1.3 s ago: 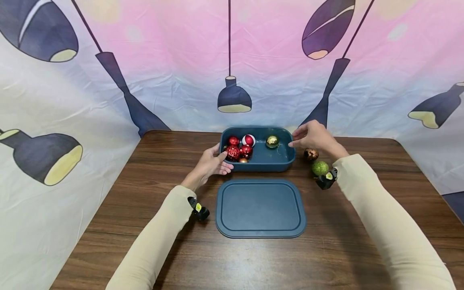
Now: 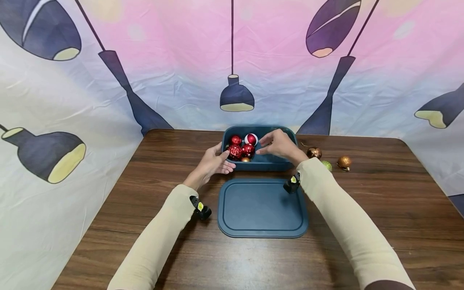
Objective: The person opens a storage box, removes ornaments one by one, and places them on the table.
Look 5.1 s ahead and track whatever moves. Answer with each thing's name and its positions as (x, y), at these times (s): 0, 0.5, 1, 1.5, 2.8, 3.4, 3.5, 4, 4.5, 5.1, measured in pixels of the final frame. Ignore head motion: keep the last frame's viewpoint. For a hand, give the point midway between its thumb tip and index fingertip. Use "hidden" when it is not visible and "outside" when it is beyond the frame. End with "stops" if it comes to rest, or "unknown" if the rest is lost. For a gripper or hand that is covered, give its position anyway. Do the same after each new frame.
shiny red dotted ornament: (249, 151) (249, 151) (248, 150) (248, 149) (276, 139) (296, 138) (301, 139) (320, 143) (337, 149) (349, 161)
right hand: (252, 148) (247, 150) (243, 149) (244, 149) (272, 139) (293, 137) (297, 137) (315, 143) (334, 149) (345, 160)

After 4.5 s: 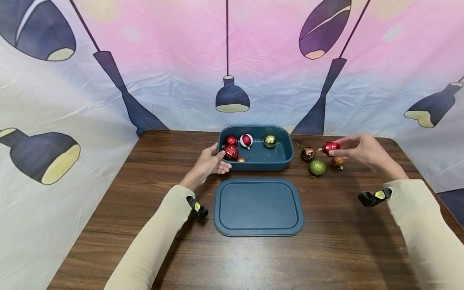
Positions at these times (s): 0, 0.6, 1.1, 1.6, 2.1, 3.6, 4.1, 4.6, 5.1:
shiny red dotted ornament: (331, 148) (342, 160) (341, 168) (340, 172) stops
right hand: (327, 149) (338, 159) (339, 168) (338, 173) (337, 172) (294, 138) (267, 143) (252, 152) (242, 158)

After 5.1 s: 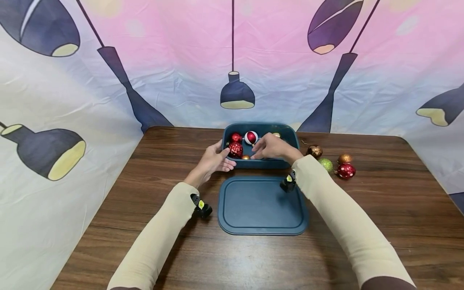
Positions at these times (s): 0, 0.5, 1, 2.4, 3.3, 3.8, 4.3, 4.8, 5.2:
small matte orange ornament: (246, 158) (246, 158) (246, 157) (269, 148) (299, 149) (312, 159) (316, 172) (315, 180) (315, 182)
right hand: (247, 156) (243, 158) (242, 158) (264, 146) (294, 147) (308, 158) (311, 172) (311, 179) (311, 181)

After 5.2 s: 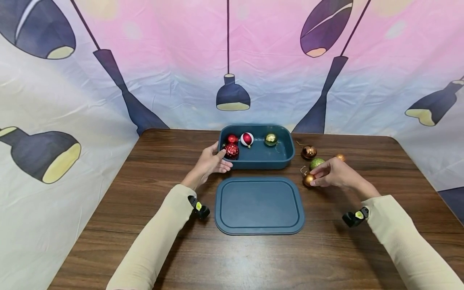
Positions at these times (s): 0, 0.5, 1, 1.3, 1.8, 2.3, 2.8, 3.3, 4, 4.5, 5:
small matte orange ornament: (309, 180) (295, 175) stops
shiny gold ornament: (270, 139) (270, 139) (270, 139) (270, 139) (270, 139) (270, 139) (269, 140) (264, 139) (262, 139) (267, 134) (279, 132)
right hand: (305, 180) (308, 174) (299, 156) (288, 146) (273, 142) (269, 142) (266, 140) (260, 138) (257, 138) (263, 134) (274, 131)

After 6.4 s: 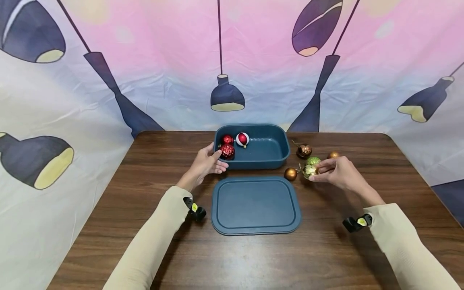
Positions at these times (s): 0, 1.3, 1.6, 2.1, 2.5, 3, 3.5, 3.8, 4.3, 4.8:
shiny gold ornament: (310, 172) (309, 181) stops
right hand: (308, 173) (310, 173) (305, 159) (271, 143) (247, 146) (231, 150) (226, 150) (223, 151) (222, 151) (228, 146)

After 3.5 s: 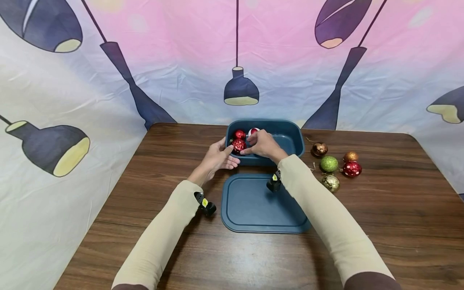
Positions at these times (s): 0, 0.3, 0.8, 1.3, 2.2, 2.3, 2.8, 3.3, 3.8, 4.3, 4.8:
large red patterned ornament: (239, 146) (238, 145) (239, 145) (245, 142) (269, 135) (273, 135) (298, 139) (321, 147) (339, 158) (347, 169) (348, 179)
right hand: (238, 146) (235, 146) (234, 146) (241, 142) (266, 134) (270, 135) (294, 138) (317, 148) (336, 158) (345, 169) (347, 178)

